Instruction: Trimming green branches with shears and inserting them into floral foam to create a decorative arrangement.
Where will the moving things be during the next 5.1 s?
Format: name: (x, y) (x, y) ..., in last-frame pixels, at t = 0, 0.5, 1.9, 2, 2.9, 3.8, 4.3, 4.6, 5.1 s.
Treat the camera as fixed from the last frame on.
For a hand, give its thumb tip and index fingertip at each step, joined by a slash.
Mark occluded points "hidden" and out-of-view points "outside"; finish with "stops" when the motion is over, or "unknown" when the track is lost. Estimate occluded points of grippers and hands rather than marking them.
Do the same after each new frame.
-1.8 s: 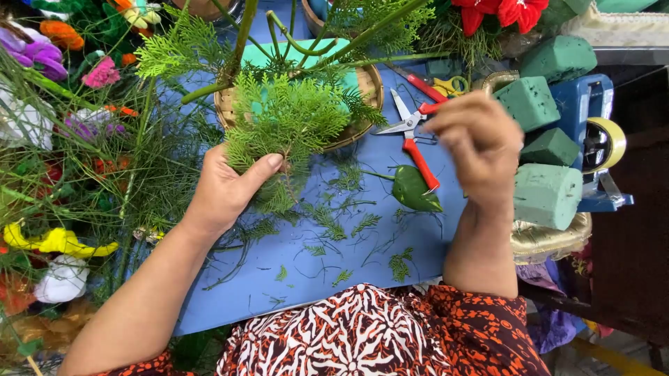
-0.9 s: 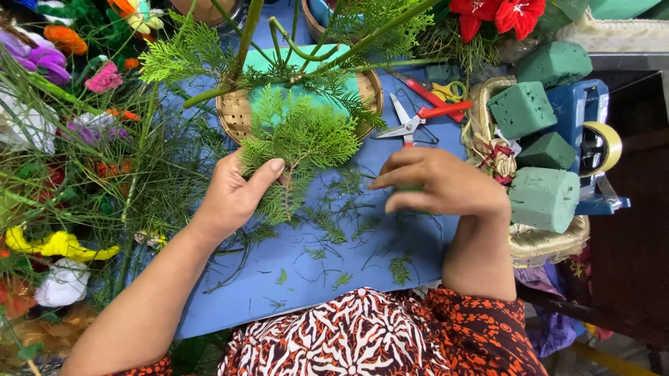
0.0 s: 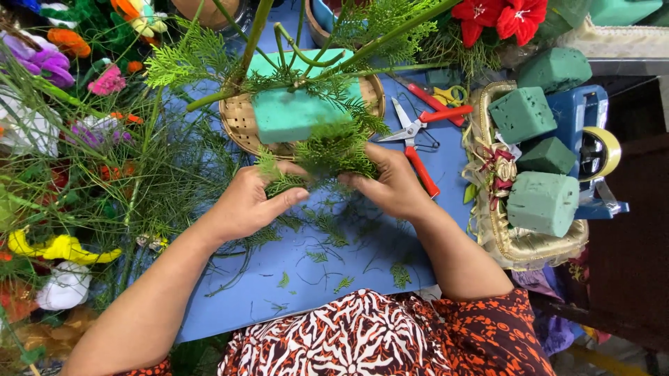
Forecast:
green cypress sprig: (324, 160) (330, 169) (352, 199) (339, 221) (293, 142) (289, 139) (280, 138) (276, 129) (280, 128)
left hand: (298, 184)/(308, 176) (296, 182)/(307, 184) (299, 183)/(305, 183) (301, 191)/(309, 183) (271, 159)/(269, 147) (260, 143)/(253, 131) (257, 140)/(249, 131) (259, 142)/(247, 132) (260, 137)/(250, 126)
right hand: (338, 175)/(335, 156) (329, 181)/(328, 179) (358, 212)/(325, 182) (361, 215)/(320, 189) (340, 164)/(339, 133) (340, 154)/(335, 148) (332, 144)/(326, 138) (324, 139)/(320, 133) (326, 141)/(326, 132)

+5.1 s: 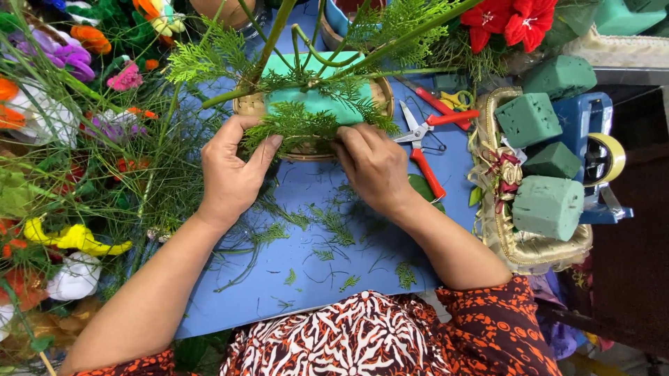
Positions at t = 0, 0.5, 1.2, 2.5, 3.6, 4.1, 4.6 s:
green cypress sprig: (293, 126) (300, 114) (299, 117) (291, 106) (309, 154) (301, 125) (304, 127)
left hand: (274, 134)/(264, 123) (284, 118)/(274, 108) (283, 116)/(273, 117) (272, 107)/(270, 109) (296, 137)/(293, 138) (290, 120)/(283, 123) (293, 122)/(288, 124)
right hand: (337, 141)/(337, 132) (339, 139)/(339, 135) (338, 136)/(339, 135) (327, 122)/(328, 119) (333, 140)/(331, 127) (332, 126)/(330, 123) (341, 127)/(335, 119)

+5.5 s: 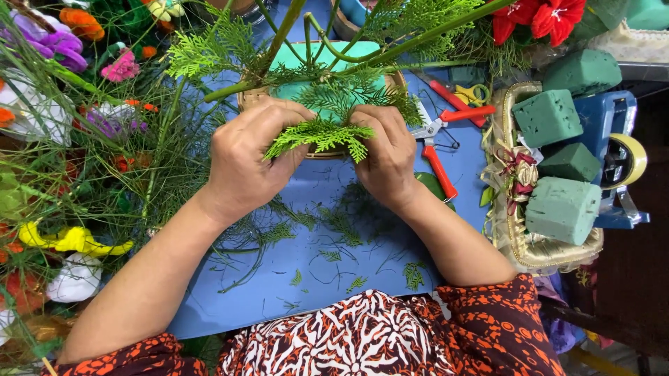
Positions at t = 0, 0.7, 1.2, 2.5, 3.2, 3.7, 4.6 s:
green cypress sprig: (319, 134) (314, 123) (309, 116) (306, 120) stops
left hand: (312, 129)/(306, 129) (303, 116)/(301, 116) (303, 117)/(295, 115) (304, 121)/(294, 128) (299, 126)/(300, 124) (299, 132)/(297, 129) (301, 138)/(305, 106)
right hand: (350, 129)/(349, 121) (352, 121)/(348, 115) (350, 118)/(349, 115) (349, 116)/(345, 116) (350, 119)/(345, 113) (345, 117)/(344, 114) (355, 113)/(347, 119)

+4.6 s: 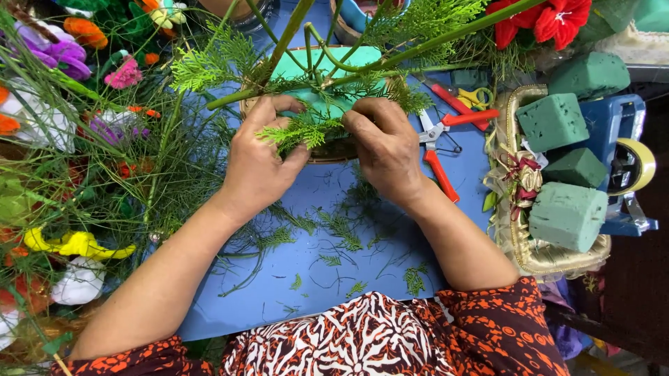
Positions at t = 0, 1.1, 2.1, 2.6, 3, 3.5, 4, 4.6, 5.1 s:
left hand: (300, 144)/(304, 113) (314, 134)/(307, 116) (305, 135)/(297, 134) (301, 133)/(300, 120) (301, 138)/(298, 113) (306, 140)/(298, 112) (264, 99)/(266, 100) (295, 143)/(281, 118) (301, 137)/(282, 116)
right hand: (353, 120)/(345, 126) (355, 121)/(347, 125) (349, 122)/(346, 121) (352, 118)/(343, 122) (354, 118)/(345, 119) (361, 118)/(348, 120) (354, 123)/(357, 112) (365, 157)/(367, 150) (332, 151)/(321, 139)

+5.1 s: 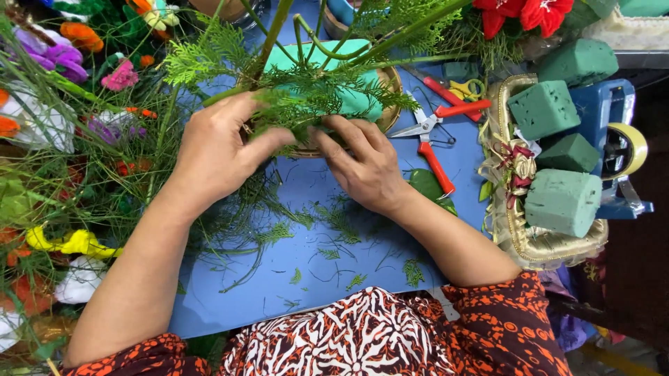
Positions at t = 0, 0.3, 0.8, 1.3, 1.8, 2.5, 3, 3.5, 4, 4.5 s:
left hand: (292, 130)/(273, 110) (270, 122)/(260, 107) (270, 123)/(262, 101) (266, 115)/(260, 97) (261, 120)/(259, 97) (251, 106)/(258, 99) (271, 118)/(258, 105) (268, 108)/(257, 112) (268, 106)/(256, 116) (260, 98)/(248, 114)
right hand: (324, 143)/(313, 131) (326, 146)/(317, 131) (329, 141)/(323, 125) (325, 141)/(314, 119) (326, 141)/(314, 122) (322, 144)/(312, 121) (321, 146)/(314, 120) (294, 166)/(284, 136) (288, 171)/(281, 139) (290, 174)/(283, 138)

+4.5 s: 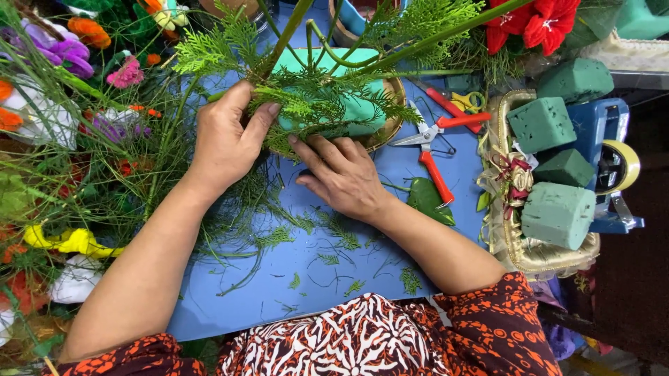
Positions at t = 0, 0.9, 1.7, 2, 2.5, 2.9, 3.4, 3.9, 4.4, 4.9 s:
left hand: (269, 101)/(257, 116) (271, 95)/(262, 98) (270, 109)/(258, 89) (281, 163)/(267, 97) (284, 130)/(269, 111) (221, 115)/(258, 109) (241, 93)/(248, 95) (254, 116)/(256, 119) (247, 109)/(249, 116) (249, 108)/(233, 125)
right hand: (295, 177)/(290, 141) (295, 174)/(287, 138) (301, 176)/(294, 146) (301, 176)/(295, 145) (301, 176)/(294, 146) (327, 176)/(324, 157) (322, 197)/(325, 188) (334, 171)/(341, 167) stops

